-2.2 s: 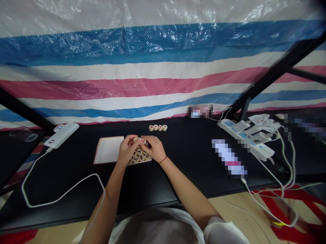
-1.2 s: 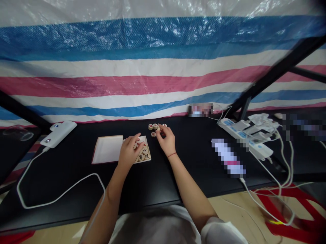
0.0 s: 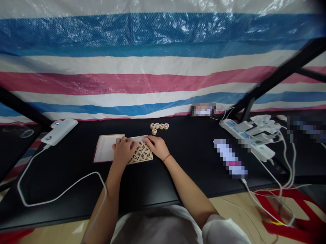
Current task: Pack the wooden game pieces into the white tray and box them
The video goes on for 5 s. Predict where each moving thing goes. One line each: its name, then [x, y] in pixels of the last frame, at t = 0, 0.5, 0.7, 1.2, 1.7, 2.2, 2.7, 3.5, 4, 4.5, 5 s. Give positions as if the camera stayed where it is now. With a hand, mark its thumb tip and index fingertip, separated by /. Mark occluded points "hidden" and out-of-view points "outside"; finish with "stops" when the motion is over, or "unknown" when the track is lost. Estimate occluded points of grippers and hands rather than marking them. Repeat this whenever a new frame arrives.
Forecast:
round wooden chess piece: hidden hidden [142, 140] [158, 132] [159, 134] [160, 133] [160, 133] hidden hidden hidden hidden
round wooden chess piece: hidden hidden hidden [136, 137] [138, 136] [146, 140] [162, 131] stops
round wooden chess piece: hidden hidden hidden hidden hidden hidden hidden hidden hidden [139, 141] [148, 137]
left hand: [135, 143]/[134, 145] [137, 142]/[136, 142] [141, 140]/[140, 138] [139, 137]/[137, 135] [140, 139]/[138, 132] [143, 143]/[147, 137] [143, 142]/[145, 133] [141, 141]/[141, 136] [141, 144]/[143, 144] [142, 141]/[143, 136] [140, 138]/[138, 134]
right hand: [146, 139]/[145, 140] [145, 140]/[144, 138] [142, 144]/[141, 138] [155, 134]/[154, 129] [160, 134]/[159, 134] [144, 144]/[145, 139] [162, 133]/[162, 129] [157, 134]/[157, 130] [147, 139]/[146, 142] [147, 142]/[144, 138] [149, 140]/[149, 136]

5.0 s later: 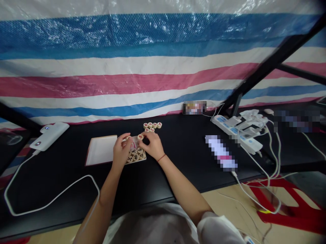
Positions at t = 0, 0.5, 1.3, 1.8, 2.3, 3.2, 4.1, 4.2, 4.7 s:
round wooden chess piece: [140, 137] [157, 133] [157, 134] hidden hidden hidden hidden hidden hidden
round wooden chess piece: [127, 138] [131, 138] [157, 132] [157, 131] [157, 129] stops
left hand: [132, 138]/[130, 135] [135, 140]/[133, 134] [139, 144]/[141, 138] [138, 144]/[141, 140] [139, 145]/[141, 141] [135, 143]/[135, 144] [139, 143]/[139, 140] [138, 141]/[138, 138] [138, 137]/[136, 136]
right hand: [141, 139]/[141, 135] [154, 134]/[155, 131] [157, 135]/[156, 130] [157, 134]/[156, 130] [157, 132]/[158, 130] [142, 138]/[140, 139] [140, 140]/[139, 143] [140, 139]/[138, 140] [139, 141]/[138, 137]

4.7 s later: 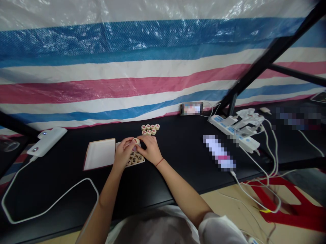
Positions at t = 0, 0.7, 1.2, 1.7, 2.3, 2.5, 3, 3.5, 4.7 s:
round wooden chess piece: [137, 141] [160, 135] [159, 135] hidden hidden hidden hidden hidden hidden
round wooden chess piece: hidden [127, 138] [136, 142] [159, 133] [160, 134] [160, 134] [158, 131] stops
left hand: [136, 141]/[134, 139] [130, 139]/[126, 134] [137, 144]/[138, 141] [135, 143]/[136, 139] [133, 143]/[135, 140] [133, 143]/[135, 140] [124, 142]/[127, 140] [121, 153]/[120, 155] [129, 142]/[129, 141]
right hand: [137, 144]/[136, 140] [161, 136]/[162, 134] [138, 148]/[133, 144] [157, 134]/[156, 133] [160, 136]/[160, 135] [161, 137]/[160, 135] [159, 134]/[159, 129] [134, 144]/[139, 150] [133, 148]/[133, 142]

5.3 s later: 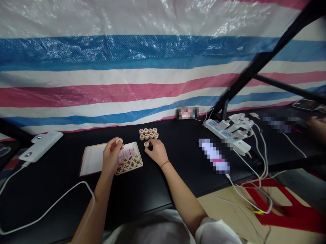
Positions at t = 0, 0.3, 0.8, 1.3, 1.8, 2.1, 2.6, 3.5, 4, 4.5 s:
round wooden chess piece: [120, 141] [128, 143] [140, 145] [145, 145] [144, 143] stops
left hand: [122, 142]/[118, 139] [130, 147]/[128, 141] [137, 152]/[136, 145] [129, 147]/[129, 142] [127, 146]/[128, 141] [126, 146]/[128, 142] [121, 152]/[123, 154] [122, 158]/[125, 158] [120, 159]/[124, 158] [122, 161]/[122, 161]
right hand: [147, 147]/[147, 146] [143, 146]/[143, 142] [142, 147]/[141, 144] [146, 147]/[145, 144] [145, 146]/[144, 144] [144, 145]/[143, 143] [136, 150]/[135, 151] [135, 150]/[136, 151] [135, 150]/[136, 151] [138, 149]/[137, 151]

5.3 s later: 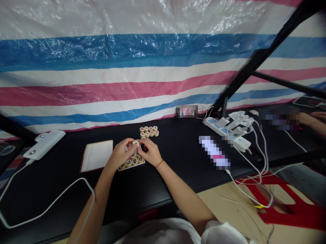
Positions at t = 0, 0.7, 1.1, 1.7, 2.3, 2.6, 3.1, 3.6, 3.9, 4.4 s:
round wooden chess piece: [136, 143] [150, 143] hidden hidden hidden hidden hidden hidden hidden hidden
round wooden chess piece: hidden [123, 139] [137, 145] [148, 143] [150, 141] [150, 140] stops
left hand: [135, 145]/[134, 144] [126, 140]/[123, 136] [136, 148]/[136, 143] [133, 146]/[134, 140] [132, 146]/[134, 141] [130, 145]/[132, 141] [130, 145]/[132, 143] [123, 147]/[125, 149] [132, 152]/[131, 155] [134, 154]/[134, 154]
right hand: [138, 147]/[137, 141] [150, 143]/[151, 145] [138, 148]/[139, 144] [148, 146]/[146, 142] [150, 144]/[149, 142] [150, 144]/[150, 142] [149, 142]/[149, 140] [139, 147]/[139, 151] [141, 148]/[138, 149] [142, 148]/[138, 148]

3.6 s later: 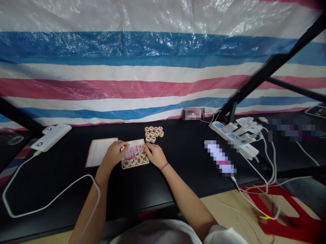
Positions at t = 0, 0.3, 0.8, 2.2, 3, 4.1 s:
round wooden chess piece: hidden hidden hidden [130, 139] [143, 147] [157, 138]
left hand: [128, 145]/[129, 147] [137, 151]/[135, 154] [139, 153]/[138, 153] [133, 140]/[130, 136] [142, 150]/[144, 145] [135, 146]/[137, 142]
right hand: [144, 146]/[143, 150] [146, 147]/[142, 148] [147, 148]/[142, 148] [163, 138]/[163, 136] [144, 149]/[144, 146] [158, 142]/[158, 138]

